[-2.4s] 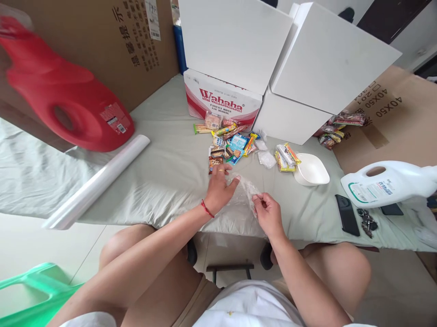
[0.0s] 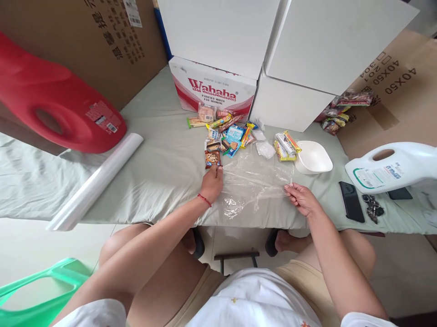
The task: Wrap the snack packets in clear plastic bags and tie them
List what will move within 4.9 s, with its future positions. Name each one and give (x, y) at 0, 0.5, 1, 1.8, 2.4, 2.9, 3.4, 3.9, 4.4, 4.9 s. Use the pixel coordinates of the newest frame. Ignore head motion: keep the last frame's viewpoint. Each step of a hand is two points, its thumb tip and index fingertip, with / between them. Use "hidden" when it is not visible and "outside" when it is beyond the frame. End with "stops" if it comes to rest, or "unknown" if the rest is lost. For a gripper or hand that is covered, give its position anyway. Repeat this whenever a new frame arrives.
clear plastic wrap sheet: (247, 182) (249, 184) (253, 187) (261, 196) (262, 192) (258, 189) (258, 191) (255, 199) (250, 197) (249, 190)
yellow snack bar: (247, 134) (247, 134) (247, 134) (247, 134) (247, 134) (247, 134) (247, 134) (247, 134) (239, 113) (229, 110)
right hand: (283, 186)/(286, 190) (269, 202)/(269, 181) (281, 200)/(275, 186) (289, 195)/(282, 190) (247, 155)/(248, 155) (237, 149)/(236, 150) (242, 244)/(233, 224) (250, 138)/(252, 142) (241, 121)/(240, 116) (232, 115)/(239, 113)

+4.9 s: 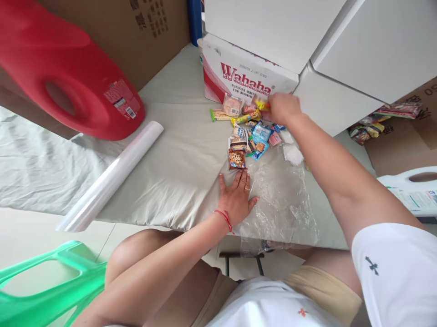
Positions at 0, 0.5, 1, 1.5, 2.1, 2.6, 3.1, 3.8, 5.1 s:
clear plastic wrap sheet: (277, 200) (271, 207) (271, 205) (275, 204) (276, 205) (278, 206) (286, 205) (283, 197) (287, 199)
yellow snack bar: (262, 106) (297, 200) (276, 194) (270, 191) (272, 211) (272, 211) (272, 211) (272, 211) (287, 210)
red-brown snack bar: hidden (287, 200) (272, 203) (275, 189) (278, 202) (278, 202) (278, 202) (278, 202) (288, 203)
brown cookie packet: (237, 159) (237, 159) (237, 159) (237, 159) (237, 159) (237, 159) (237, 159) (236, 159) (226, 157)
left hand: (258, 196)/(253, 176) (258, 195)/(250, 175) (256, 193)/(249, 173) (255, 193)/(249, 174) (251, 179)/(238, 158) (246, 175)/(243, 169) (266, 209)/(275, 173) (259, 183)/(249, 188) (278, 203)/(279, 201)
right hand: (265, 112)/(272, 111) (283, 203)/(288, 204) (273, 199)/(278, 193) (265, 199)/(274, 192) (253, 257)/(251, 241) (287, 256)/(284, 254) (313, 229)/(309, 229) (314, 216)/(312, 217) (298, 190)/(299, 190)

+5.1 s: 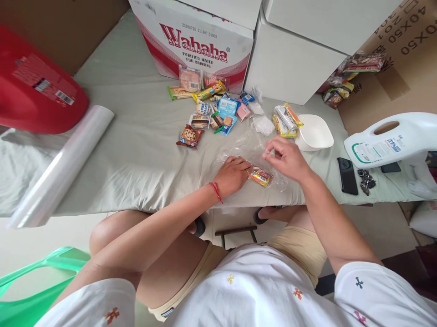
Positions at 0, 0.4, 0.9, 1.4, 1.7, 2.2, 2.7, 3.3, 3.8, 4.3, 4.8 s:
clear plastic wrap sheet: (257, 168) (248, 170) (246, 170) (240, 173) (253, 176) (250, 174) (251, 174) (243, 171) (236, 172) (232, 171) (241, 172)
yellow snack bar: (258, 178) (242, 173) (241, 174) (241, 176) (246, 177) (255, 179) (253, 177) (253, 177) (237, 174) (234, 175) (239, 179)
red-brown snack bar: (260, 173) (250, 169) (250, 169) (246, 170) (250, 170) (257, 171) (255, 170) (254, 169) (239, 165) (233, 167) (242, 167)
left hand: (250, 174)/(253, 173) (227, 150)/(229, 155) (225, 147)/(226, 130) (205, 156)/(204, 163) (243, 170)/(249, 163) (248, 182)/(253, 166) (246, 178)/(252, 162) (245, 179)/(257, 171) (223, 168)/(219, 160) (223, 169)/(216, 166) (236, 172)/(241, 167)
right hand: (263, 156)/(265, 157) (253, 185)/(245, 183) (254, 185)/(245, 183) (253, 185)/(243, 182) (253, 185)/(243, 181) (293, 184)/(291, 175) (280, 171)/(281, 173) (260, 163)/(260, 167) (247, 178)/(248, 166) (245, 177)/(239, 164) (247, 178)/(248, 155)

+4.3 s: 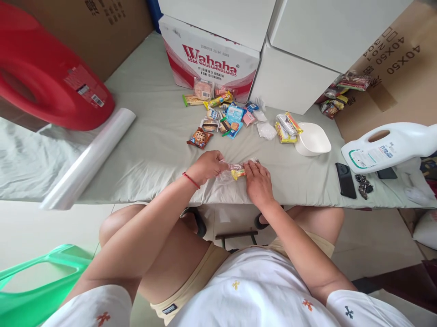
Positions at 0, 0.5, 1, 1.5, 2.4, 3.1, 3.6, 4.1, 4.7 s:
clear plastic wrap sheet: (236, 171) (245, 172) (248, 170) (245, 170) (244, 159) (246, 177) (291, 122) (293, 123) (289, 120)
yellow snack bar: (239, 174) (244, 177) hidden hidden (248, 156) (249, 171) (294, 120) (296, 122) (292, 116)
red-brown snack bar: (237, 167) (245, 168) (248, 169) (246, 170) (241, 161) (245, 181) (287, 121) stops
white plastic bowl: (313, 140) (313, 140) (313, 140) (313, 140) (313, 140) (313, 140) (313, 140) (320, 130) (301, 113)
left hand: (229, 167)/(223, 164) (241, 171)/(246, 166) (249, 173)/(249, 166) (247, 169)/(248, 160) (232, 138)/(234, 139) (248, 157)/(242, 159) (242, 161)/(235, 160) (239, 164)/(236, 163) (240, 167)/(238, 166)
right hand: (249, 176)/(243, 164) (250, 177)/(253, 156) (260, 167)/(259, 156) (251, 171)/(246, 169) (249, 166)/(244, 160) (251, 179)/(250, 183) (300, 122)/(302, 130) (308, 145)/(308, 143) (290, 118)/(299, 117)

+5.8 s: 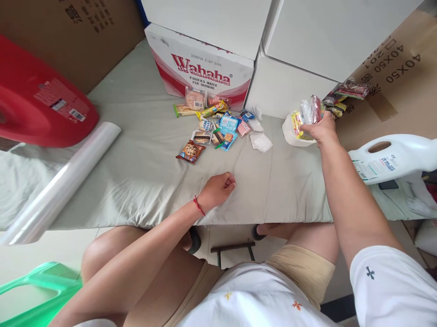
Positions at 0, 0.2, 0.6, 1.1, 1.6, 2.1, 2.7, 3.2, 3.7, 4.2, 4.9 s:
clear plastic wrap sheet: (314, 109) (310, 112) (295, 123) stops
red-brown snack bar: (317, 109) (311, 112) (292, 125) stops
bunch of wrapped yellow and silver snacks: (302, 118) (301, 122) (302, 131) stops
clear plastic wrap sheet: (260, 142) (260, 142) (262, 144) (244, 171) (238, 187) (236, 188) (238, 191) (225, 193) (231, 189) (239, 190) (249, 192)
left hand: (236, 187)/(235, 187) (234, 186)/(234, 187) (232, 183)/(233, 184) (239, 175)/(235, 179) (240, 181)/(233, 175) (238, 179)/(231, 178) (232, 173)/(225, 179) (229, 168)/(221, 181) (246, 192)/(232, 190) (227, 176)/(220, 180) (231, 171)/(225, 182)
right hand: (298, 130)/(315, 118) (299, 126)/(315, 113) (264, 151)/(266, 142) (248, 175)/(249, 176) (244, 185)/(245, 186) (252, 183)/(253, 184) (260, 188)/(262, 188) (239, 196)/(233, 191) (242, 186)/(240, 187) (264, 182)/(259, 184) (266, 186)/(264, 184)

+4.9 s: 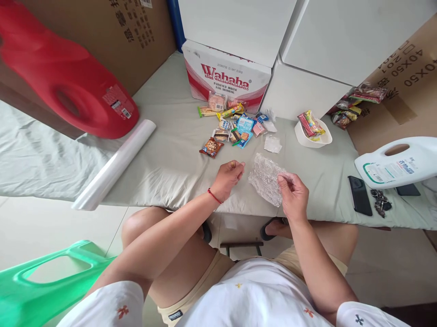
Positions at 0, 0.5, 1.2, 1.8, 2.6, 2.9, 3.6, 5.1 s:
clear plastic wrap sheet: (267, 179) (259, 182) (256, 187) (254, 189) (256, 188) (257, 186) (265, 175) (272, 177)
left hand: (248, 163)/(242, 173) (248, 162)/(246, 174) (261, 174)/(255, 179) (262, 178)/(255, 179) (256, 181)/(250, 181) (248, 182)/(245, 182) (233, 171)/(228, 171) (247, 170)/(236, 176)
right hand: (280, 178)/(278, 177) (267, 198)/(258, 194) (270, 171)/(260, 176) (257, 180)/(258, 181) (265, 179)/(265, 178) (270, 178)/(271, 178) (294, 176)/(296, 177) (303, 182)/(303, 184)

